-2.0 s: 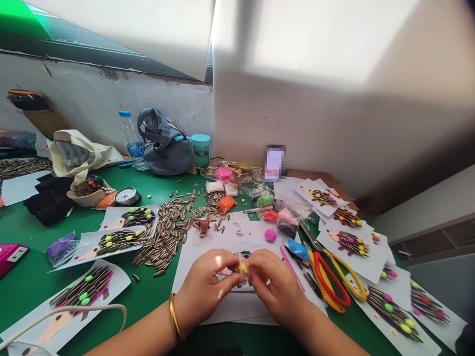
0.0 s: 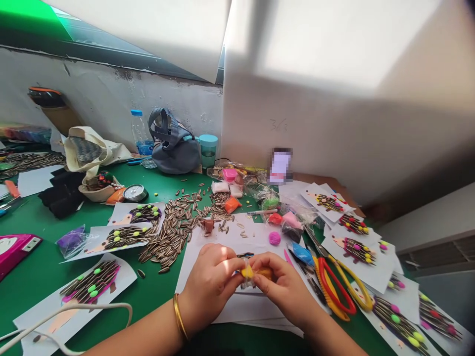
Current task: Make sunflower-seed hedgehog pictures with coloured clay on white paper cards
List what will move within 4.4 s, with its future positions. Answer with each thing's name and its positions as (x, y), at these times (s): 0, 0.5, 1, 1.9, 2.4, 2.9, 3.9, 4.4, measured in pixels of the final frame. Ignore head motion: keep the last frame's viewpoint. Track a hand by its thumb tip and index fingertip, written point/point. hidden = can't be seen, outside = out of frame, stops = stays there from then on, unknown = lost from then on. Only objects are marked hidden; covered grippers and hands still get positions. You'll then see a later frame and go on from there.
left hand: (242, 273)/(248, 266) (243, 274)/(248, 268) (246, 279)/(254, 265) (248, 275)/(250, 266) (249, 273)/(248, 270) (245, 279)/(254, 273) (247, 276)/(248, 275) (243, 276)/(252, 273)
right hand: (253, 275)/(253, 271) (251, 272)/(256, 277) (253, 273)/(254, 270) (251, 280)/(246, 264) (256, 276)/(251, 269) (251, 277)/(255, 278) stops

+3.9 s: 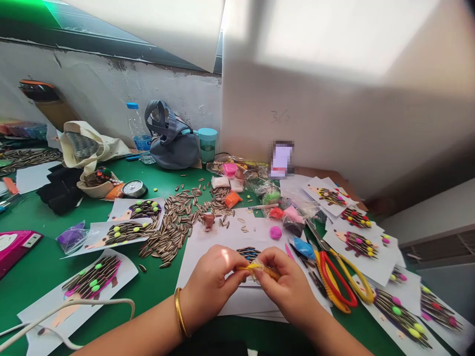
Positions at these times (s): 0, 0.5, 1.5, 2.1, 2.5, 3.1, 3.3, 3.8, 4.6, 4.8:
yellow clay in clear plastic wrapper: (259, 268) (260, 268) (264, 257) (284, 240) (272, 238) (285, 229) (282, 231) stops
left hand: (248, 270)/(248, 269) (244, 271)/(253, 267) (246, 260)/(250, 252) (242, 254)/(245, 245) (245, 254)/(250, 254) (251, 264)/(249, 259) (247, 252)/(251, 248) (241, 248)/(245, 254) (220, 233)/(254, 244) (210, 229)/(250, 238)
right hand: (254, 267)/(259, 271) (253, 268)/(258, 272) (261, 255)/(265, 256) (284, 235)/(281, 231) (277, 234)/(273, 230) (292, 229)/(293, 217) (291, 229)/(292, 215) (278, 246)/(273, 230) (241, 279)/(230, 253) (217, 355)/(215, 270)

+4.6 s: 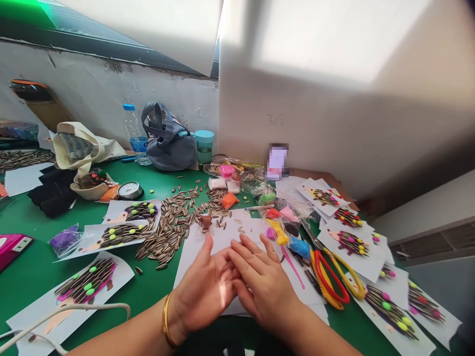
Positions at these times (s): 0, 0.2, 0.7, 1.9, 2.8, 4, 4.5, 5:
small yellow clay ball: (230, 255) (228, 255) (225, 257) (220, 267) (258, 243) (241, 254) stops
left hand: (217, 233)/(251, 245) (207, 230)/(247, 239) (201, 228)/(243, 232) (203, 230)/(243, 234) (222, 233)/(224, 225) (226, 262)/(233, 261) stops
right hand: (238, 278)/(227, 254) (214, 354)/(212, 271) (224, 330)/(223, 256) (224, 328)/(216, 272) (261, 248)/(258, 242) (247, 254)/(243, 255) (246, 254)/(245, 256) (246, 254)/(242, 253)

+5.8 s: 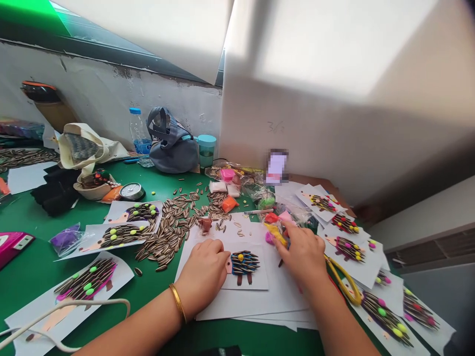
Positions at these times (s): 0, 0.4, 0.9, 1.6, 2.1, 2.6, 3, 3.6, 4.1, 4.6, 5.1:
yellow clay in clear plastic wrapper: (277, 234) (247, 252) (245, 261) (254, 271) (255, 276) (252, 275) (251, 276) (261, 273) (256, 279) (256, 275) (269, 247)
small yellow clay ball: hidden hidden hidden hidden hidden hidden hidden hidden (232, 262) (227, 255) (231, 249)
left hand: (223, 262)/(230, 261) (236, 259)/(242, 249) (242, 269)/(247, 261) (247, 280)/(250, 272) (244, 273)/(245, 270) (244, 274)/(245, 272) (245, 273)/(241, 276) (242, 263)/(243, 266) (244, 267)/(236, 268) (241, 259)/(235, 260) (236, 250)/(237, 249)
right hand: (279, 236)/(282, 222) (259, 259)/(253, 241) (255, 266)/(244, 252) (253, 273)/(248, 265) (249, 283)/(243, 265) (250, 275)/(242, 270) (252, 278)/(246, 277) (251, 275)/(249, 269) (245, 282)/(243, 272) (246, 282)/(244, 268) (272, 251)/(265, 239)

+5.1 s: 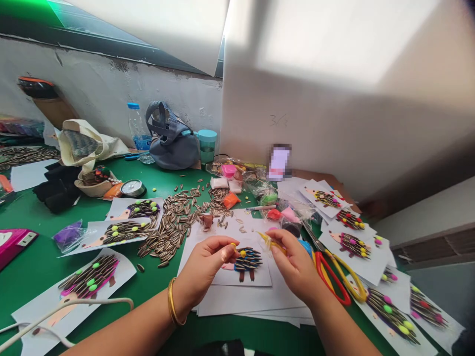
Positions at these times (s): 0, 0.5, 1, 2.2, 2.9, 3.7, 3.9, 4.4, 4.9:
yellow clay in clear plastic wrapper: (272, 243) (285, 232) (291, 235) stops
small yellow clay ball: (232, 245) (237, 250) hidden (220, 267) (215, 273) (217, 279) (219, 277) (220, 293) (240, 270)
left hand: (238, 246)/(238, 246) (240, 248)/(241, 246) (251, 264)/(250, 278) (199, 226)/(237, 227) (202, 228)/(242, 233) (207, 228)/(242, 232) (209, 229)/(246, 235) (220, 236)/(254, 241) (201, 220)/(224, 222)
right hand: (274, 247)/(268, 235) (290, 236)/(285, 220) (245, 278)/(238, 257) (219, 317)/(216, 272) (221, 330)/(215, 273) (222, 326)/(216, 281) (222, 316)/(218, 275) (226, 295)/(220, 292) (270, 250)/(265, 253)

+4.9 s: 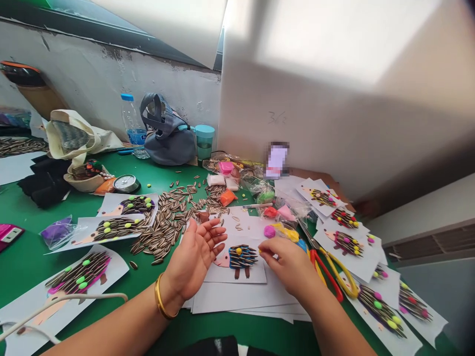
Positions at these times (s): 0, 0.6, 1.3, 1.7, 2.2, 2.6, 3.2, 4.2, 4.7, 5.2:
yellow clay in clear plastic wrapper: (287, 232) (287, 232) (287, 232) (287, 232) (282, 231) (287, 229) (249, 230) stops
small yellow clay ball: (235, 268) (251, 250) (251, 249) (251, 250) (251, 250) (251, 250) (251, 250) hidden hidden hidden
magenta clay lump: (269, 231) (269, 231) (269, 231) (269, 231) (269, 231) (269, 231) (269, 231) (248, 256) (248, 262) (243, 267)
left hand: (196, 217)/(219, 220) (204, 221)/(220, 224) (203, 220)/(220, 223) (203, 221)/(220, 225) (205, 221)/(222, 227) (208, 223)/(223, 230) (208, 222)/(223, 229) (245, 263)/(243, 247) (243, 262)/(243, 262) (239, 265)/(238, 267)
right hand: (266, 248)/(260, 251) (255, 249)/(251, 249) (258, 249)/(251, 250) (258, 252)/(251, 251) (288, 231)/(281, 228) (289, 232)/(287, 225) (277, 224)/(269, 216) (249, 264)/(248, 249) (247, 267)/(245, 260) (248, 266)/(241, 268)

